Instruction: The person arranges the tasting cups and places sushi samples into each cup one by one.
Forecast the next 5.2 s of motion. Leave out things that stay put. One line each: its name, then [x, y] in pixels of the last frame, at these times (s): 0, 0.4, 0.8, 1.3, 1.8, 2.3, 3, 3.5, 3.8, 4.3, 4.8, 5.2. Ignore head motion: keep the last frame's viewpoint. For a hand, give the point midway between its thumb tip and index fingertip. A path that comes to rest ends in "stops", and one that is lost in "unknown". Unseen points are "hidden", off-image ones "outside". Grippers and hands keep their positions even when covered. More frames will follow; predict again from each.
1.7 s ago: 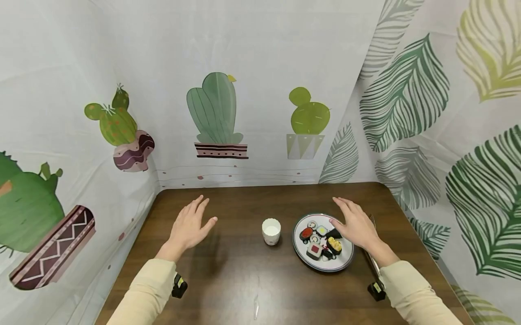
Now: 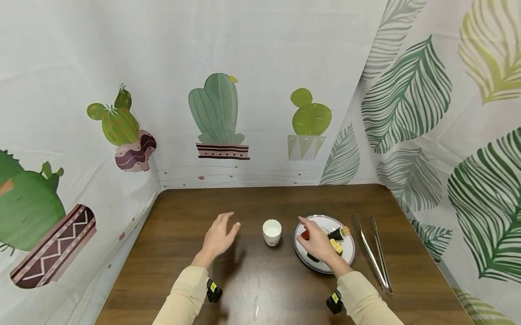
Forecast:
left hand: [238, 218] [242, 221] [247, 223] [251, 224] [257, 226] [260, 226] [262, 223] [264, 229] [263, 230] [261, 228] [262, 226] [260, 221]
right hand: [300, 228] [293, 230] [286, 232] [280, 234] [277, 234] [275, 234] [272, 236] [271, 239] stops

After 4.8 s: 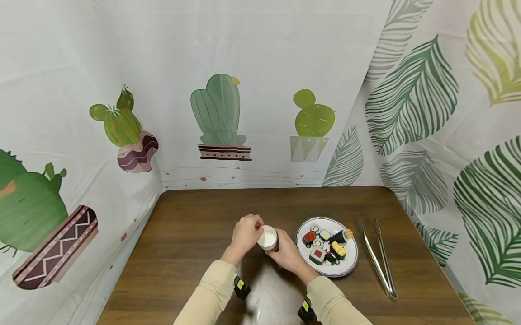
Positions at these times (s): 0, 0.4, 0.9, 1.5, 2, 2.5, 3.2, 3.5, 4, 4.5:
white paper tasting cup: [267, 237] [263, 232] [248, 224] [230, 222] [216, 223] [206, 222] [198, 230] [195, 232] stops
left hand: [264, 228] [262, 223] [246, 216] [227, 215] [213, 215] [199, 217] [191, 228] [188, 231] [187, 234] [187, 227]

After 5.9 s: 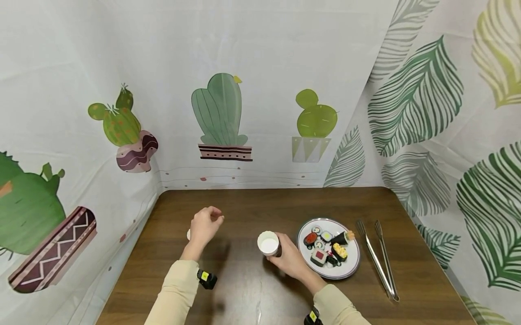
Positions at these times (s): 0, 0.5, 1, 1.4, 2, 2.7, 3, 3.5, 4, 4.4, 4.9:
white paper tasting cup: hidden hidden hidden [265, 243] [264, 243] [264, 242] [263, 240] [257, 230] [247, 223] [239, 222] [234, 226]
left hand: [222, 216] [242, 222] [257, 228] [263, 235] [260, 235] [261, 232] [260, 230] [255, 221] [244, 212] [236, 213] [230, 218]

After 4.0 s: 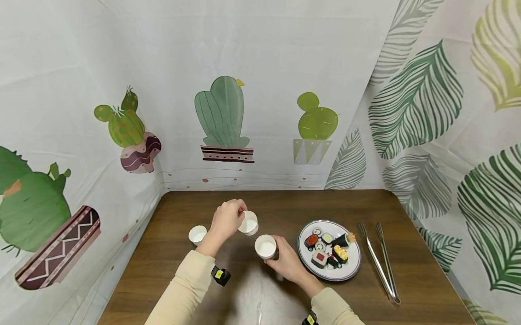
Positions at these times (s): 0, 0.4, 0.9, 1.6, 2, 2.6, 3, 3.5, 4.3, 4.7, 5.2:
white paper tasting cup: [248, 223] [241, 223] [235, 227] [231, 234] stops
left hand: [245, 213] [238, 214] [231, 218] [226, 227] [225, 229] [225, 229] [224, 230] [224, 229] [225, 222] [236, 218] [252, 219]

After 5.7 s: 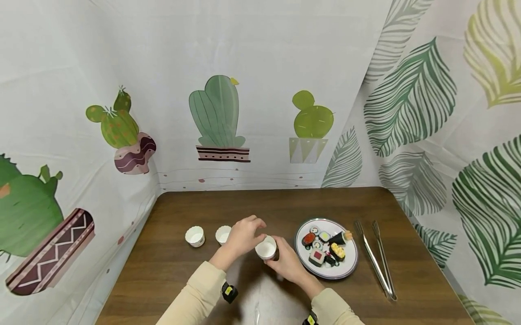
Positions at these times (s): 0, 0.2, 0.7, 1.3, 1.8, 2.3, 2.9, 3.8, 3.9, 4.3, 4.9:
white paper tasting cup: hidden hidden [267, 248] [266, 248] [266, 247] [266, 243] [261, 234] [253, 230] [253, 231] [252, 233] [254, 236]
left hand: [267, 232] [267, 235] [264, 238] [262, 238] [264, 236] [264, 232] [258, 223] [250, 222] [250, 222] [248, 225] [250, 228]

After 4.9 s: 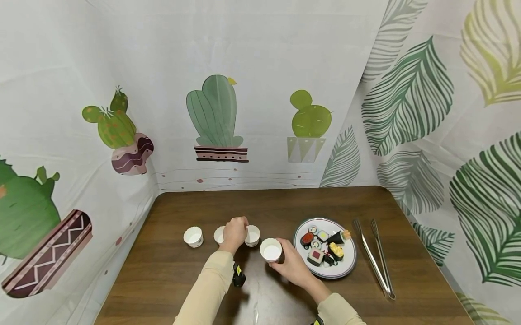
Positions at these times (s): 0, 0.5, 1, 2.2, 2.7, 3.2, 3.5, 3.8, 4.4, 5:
left hand: [248, 228] [248, 228] [248, 228] [255, 222] [268, 225] [273, 238] [271, 239] [270, 238] [272, 236] [272, 227]

